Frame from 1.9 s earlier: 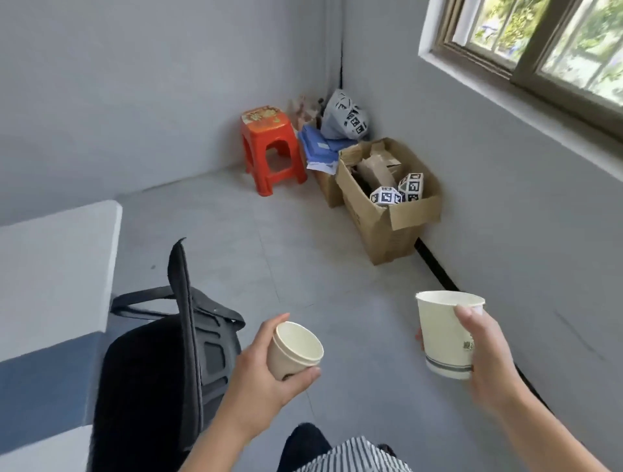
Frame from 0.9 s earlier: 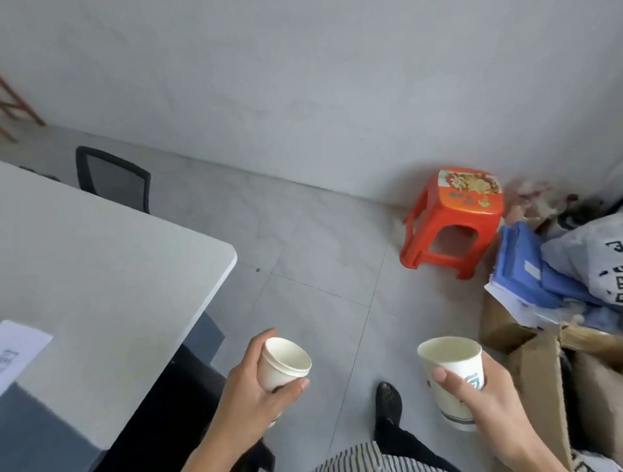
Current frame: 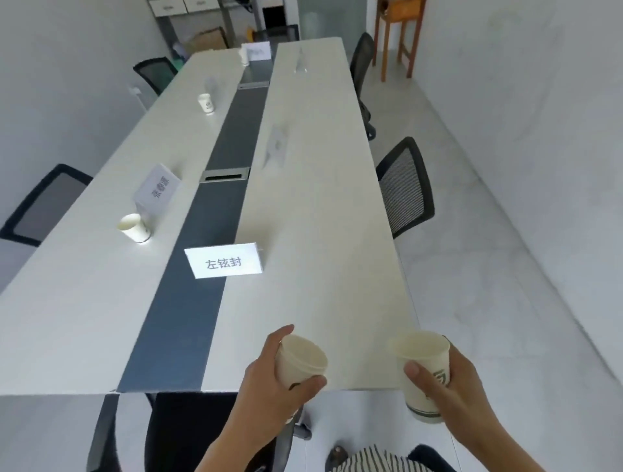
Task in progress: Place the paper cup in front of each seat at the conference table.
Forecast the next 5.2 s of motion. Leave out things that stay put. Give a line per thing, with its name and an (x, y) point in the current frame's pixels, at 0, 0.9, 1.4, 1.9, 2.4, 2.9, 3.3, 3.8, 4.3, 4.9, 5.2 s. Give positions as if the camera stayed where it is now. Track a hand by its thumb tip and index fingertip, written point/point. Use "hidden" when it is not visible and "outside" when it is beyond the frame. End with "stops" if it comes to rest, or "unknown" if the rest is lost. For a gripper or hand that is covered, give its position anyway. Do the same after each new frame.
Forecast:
white paper cup with green logo: (422, 375) (280, 237) stops
white paper cup with green logo: (302, 360) (263, 339) (249, 314) (322, 280) (487, 241) (561, 186) (541, 92) (516, 74) (434, 51) (356, 58) (298, 92)
white paper cup with green logo: (296, 371) (264, 344) (250, 320) (316, 285) (480, 243) (537, 197) (505, 120) (451, 92) (410, 80) (352, 80) (342, 88)
left hand: (323, 381)/(297, 328) (290, 333)/(248, 332) (275, 314)/(235, 301) (345, 292)/(314, 266) (513, 261)/(485, 218) (567, 206)/(541, 184) (523, 124)/(505, 110) (464, 93)/(447, 87) (420, 80)/(403, 77) (358, 76)/(341, 80) (346, 82)/(332, 93)
right hand: (408, 373)/(406, 350) (277, 248)/(283, 231) (285, 251)/(289, 230) (346, 261)/(344, 259) (487, 258)/(490, 255) (573, 171)/(557, 184) (546, 92)/(539, 92) (514, 71)/(510, 76) (434, 53)/(426, 52) (360, 59)/(348, 61) (306, 95)/(291, 92)

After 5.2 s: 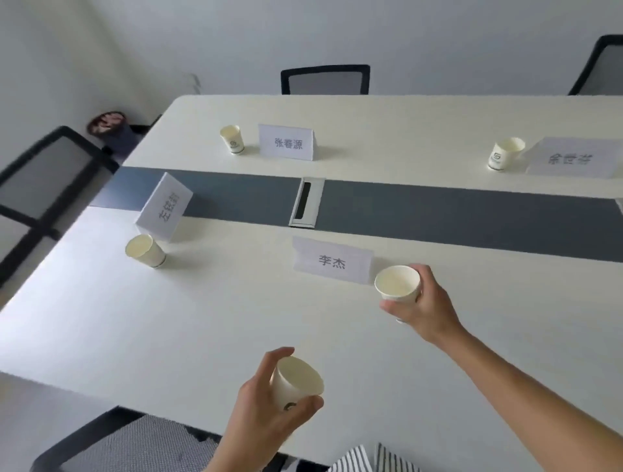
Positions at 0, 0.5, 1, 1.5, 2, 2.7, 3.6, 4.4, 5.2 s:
white paper cup with green logo: (398, 290) (328, 243) (357, 237) (357, 250) stops
white paper cup with green logo: (296, 384) (280, 354) (298, 329) (302, 320) (396, 342) outside hidden hidden outside
left hand: (322, 407)/(300, 355) (302, 364)/(280, 332) (320, 341)/(301, 309) (324, 334)/(303, 296) (413, 380)/(405, 321) outside unknown
right hand: (380, 306)/(400, 273) (315, 254)/(332, 232) (342, 246)/(361, 227) (373, 275)/(386, 257) (456, 376)/(454, 377) outside unknown

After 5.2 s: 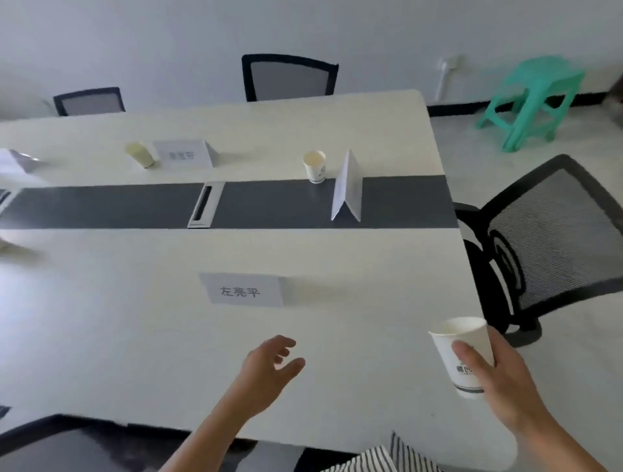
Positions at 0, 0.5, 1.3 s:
white paper cup with green logo: (464, 355) (326, 282) (264, 240)
folded name card reading 左亮平: (242, 290) (240, 289) (197, 264)
left hand: (302, 358)/(296, 343) (274, 277)/(257, 267) (223, 250)/(209, 246)
right hand: (456, 349)/(452, 333) (316, 277)/(323, 275) (255, 254)/(270, 232)

